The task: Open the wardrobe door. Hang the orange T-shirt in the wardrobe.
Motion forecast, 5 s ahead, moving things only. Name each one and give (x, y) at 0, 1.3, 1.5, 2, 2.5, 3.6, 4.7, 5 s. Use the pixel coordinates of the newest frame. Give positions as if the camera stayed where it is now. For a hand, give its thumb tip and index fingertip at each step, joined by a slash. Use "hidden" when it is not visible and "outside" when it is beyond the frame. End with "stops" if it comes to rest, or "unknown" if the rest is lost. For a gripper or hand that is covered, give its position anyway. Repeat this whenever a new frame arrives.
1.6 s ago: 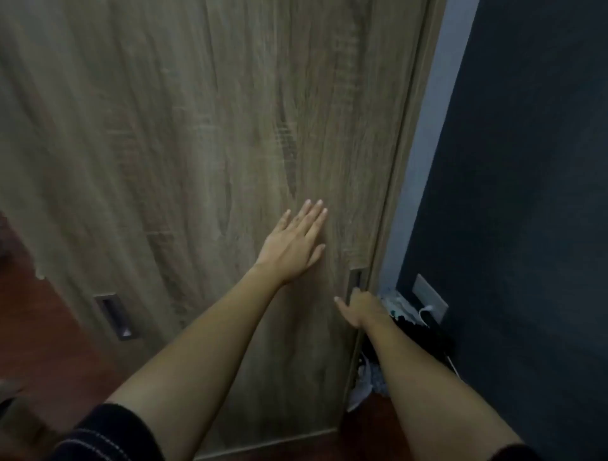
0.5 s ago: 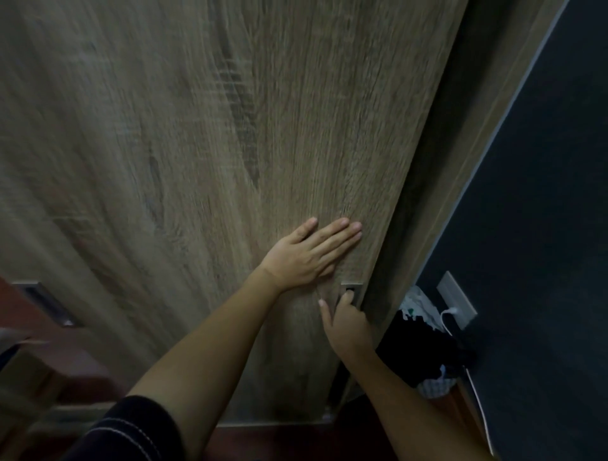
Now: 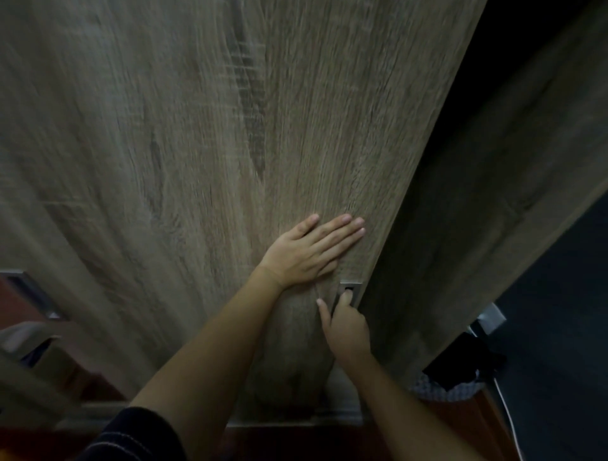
wooden sliding wardrobe door: (209, 181) outside outside outside outside stops
orange T-shirt: hidden outside outside outside outside outside (347, 381) (364, 338)
left hand: (342, 256)/(363, 228) (111, 237)/(112, 207) (111, 236)/(113, 205) (41, 275)/(48, 230) outside outside (248, 229)/(250, 250) (217, 143)/(225, 186)
right hand: (322, 296)/(345, 286) (133, 330)/(153, 302) (139, 316)/(156, 295) (112, 328)/(118, 325) outside outside (384, 219)/(380, 217) (407, 183)/(414, 187)

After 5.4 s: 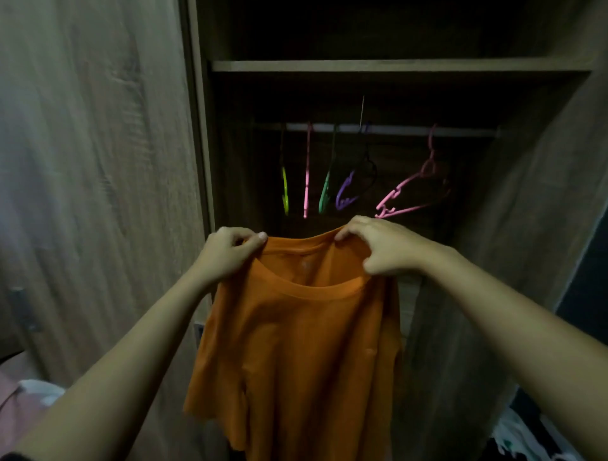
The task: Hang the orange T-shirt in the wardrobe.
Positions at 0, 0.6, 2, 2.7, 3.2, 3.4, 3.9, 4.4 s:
orange T-shirt: (309, 356) (349, 322) (309, 379) (288, 377) (311, 366) (326, 362) (332, 369) (336, 389)
lime green plastic hanger: (284, 185) (283, 177) (208, 304) (251, 310) (255, 283) (258, 273) (321, 258) (321, 281)
left hand: (264, 231)/(268, 244) (291, 175)/(278, 180) (145, 345)/(138, 367) (194, 344)/(198, 358) (211, 342)/(206, 326) (266, 376)/(261, 335) (241, 358)/(247, 354) (236, 334)/(236, 307)
right hand: (363, 262)/(332, 235) (356, 240)/(324, 204) (319, 303)/(303, 278) (266, 300)/(246, 271) (258, 253)/(271, 252) (263, 238)/(272, 243) (334, 230)/(339, 235) (327, 255)/(336, 260)

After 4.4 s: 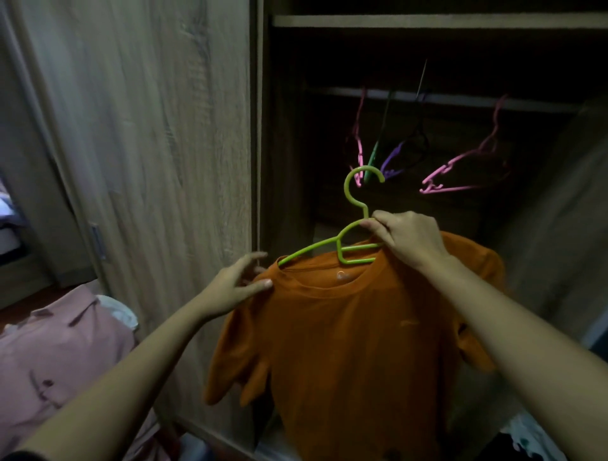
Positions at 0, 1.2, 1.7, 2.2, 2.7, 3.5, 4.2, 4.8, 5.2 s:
orange T-shirt: (356, 347) (276, 318) (281, 317) (276, 328) (239, 317) (290, 259) (324, 195) (319, 224) (213, 285)
lime green plastic hanger: (356, 244) (274, 209) (270, 201) (287, 213) (258, 198) (301, 123) (327, 81) (326, 84) hidden
left hand: (272, 281)/(274, 258) (200, 219)/(195, 227) (197, 211)/(195, 216) (217, 219)/(220, 225) (209, 218)/(200, 230) (307, 205)/(308, 163) (342, 150)/(342, 122) (327, 171)/(314, 144) (221, 268)/(209, 242)
right hand: (365, 219)/(373, 226) (403, 249)/(399, 250) (409, 228)/(390, 243) (366, 224)/(358, 230) (301, 206)/(302, 199) (295, 156)/(303, 153) (323, 111)/(320, 121) (313, 115)/(316, 104) (218, 210)/(210, 206)

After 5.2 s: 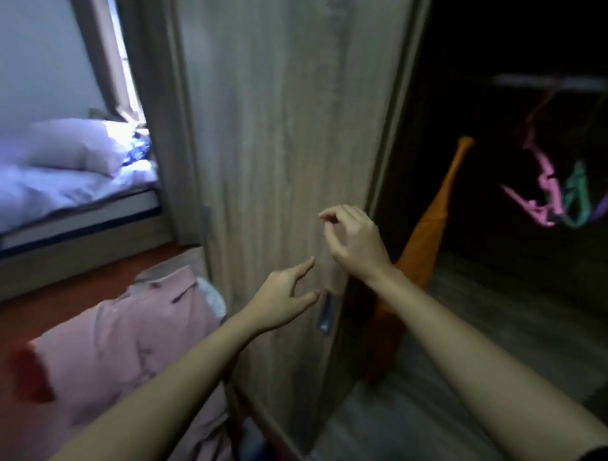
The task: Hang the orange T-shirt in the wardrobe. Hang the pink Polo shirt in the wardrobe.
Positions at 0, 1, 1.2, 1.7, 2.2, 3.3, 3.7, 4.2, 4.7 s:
pink polo shirt: (123, 352) (106, 361) (85, 349) (30, 385) (227, 429) outside outside outside (488, 453)
left hand: (321, 290)/(311, 255) (124, 333)/(113, 306) (83, 294)/(96, 294) (170, 276)/(196, 261) (262, 278)/(244, 255) (383, 281)/(377, 268) (400, 294)/(398, 285) (400, 298)/(402, 289) (407, 270)/(404, 260)
right hand: (330, 222)/(322, 217) (175, 267)/(179, 270) (162, 257)/(159, 258) (185, 226)/(189, 224) (318, 260)/(307, 240) (598, 341)/(572, 322) outside outside/(599, 428) outside

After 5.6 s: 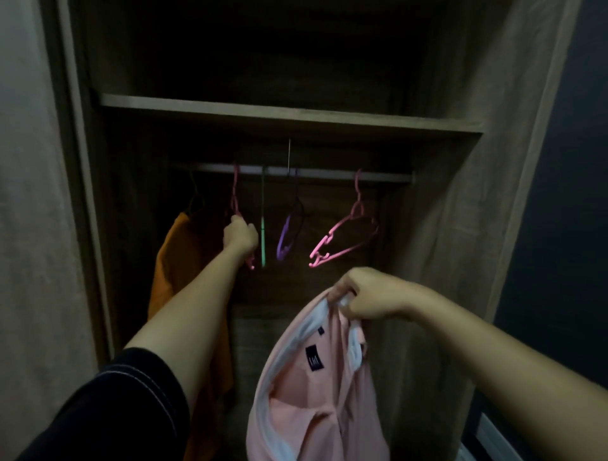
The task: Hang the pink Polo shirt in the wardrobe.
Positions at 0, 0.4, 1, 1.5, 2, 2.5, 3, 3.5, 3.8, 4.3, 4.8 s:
pink polo shirt: (318, 394) (304, 409) (276, 454) (256, 437) outside outside outside outside outside outside outside
pink plastic hanger: (237, 219) (236, 223) (147, 369) (175, 415) (177, 366) (240, 352) (243, 372) (238, 351) (192, 350) (105, 306) (152, 317)
left hand: (249, 224)/(238, 222) (241, 225)/(235, 230) (88, 435)/(100, 415) outside/(122, 453) (102, 447)/(92, 419) outside/(143, 451) (85, 421)/(99, 409) (123, 414)/(112, 351) (84, 403)/(27, 431) outside (41, 366)/outside
right hand: (346, 306)/(325, 303) (333, 320)/(311, 316) (284, 347)/(274, 346) (225, 370)/(205, 365) (183, 349)/(212, 338) (264, 333)/(252, 312) (268, 367)/(258, 345) (256, 336)/(254, 338) (239, 342)/(243, 338) (307, 327)/(305, 327) (294, 289)/(289, 276)

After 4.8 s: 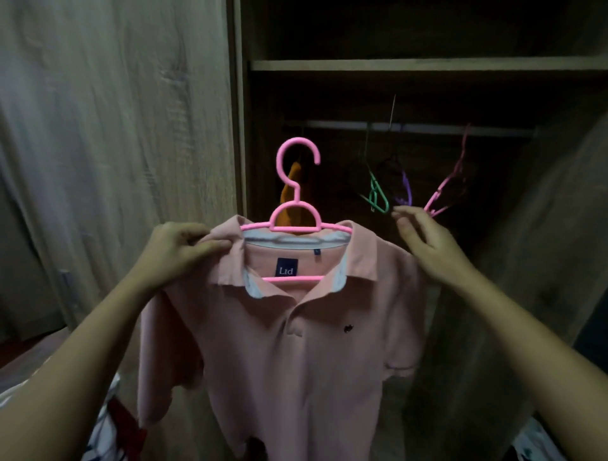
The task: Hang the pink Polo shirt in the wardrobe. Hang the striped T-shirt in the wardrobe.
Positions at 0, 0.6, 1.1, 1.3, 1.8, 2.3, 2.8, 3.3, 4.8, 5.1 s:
pink polo shirt: (290, 347) (289, 348) (297, 333) (307, 324) (326, 265) (327, 250) (330, 293) stops
pink plastic hanger: (295, 222) (272, 214) (293, 201) (308, 170) (329, 125) (334, 146) (310, 151) stops
white and navy striped T-shirt: (100, 428) (100, 428) (100, 428) (100, 428) (100, 428) (100, 428) (100, 428) (100, 428) (167, 369) (251, 345)
left hand: (233, 243)/(213, 254) (214, 258)/(213, 261) (287, 253)/(279, 251) (310, 243)/(313, 223) (333, 185)/(330, 159) (337, 241)/(334, 220) (318, 286)/(308, 275) (65, 377)/(66, 370) (144, 304)/(132, 301) (187, 265)/(196, 263)
right hand: (395, 222)/(390, 213) (351, 234)/(358, 208) (298, 213)/(298, 229) (304, 190)/(309, 202) (313, 155)/(317, 153) (321, 177)/(322, 172) (303, 166)/(311, 144) (107, 315)/(112, 299) (217, 212)/(206, 208) (323, 232)/(307, 240)

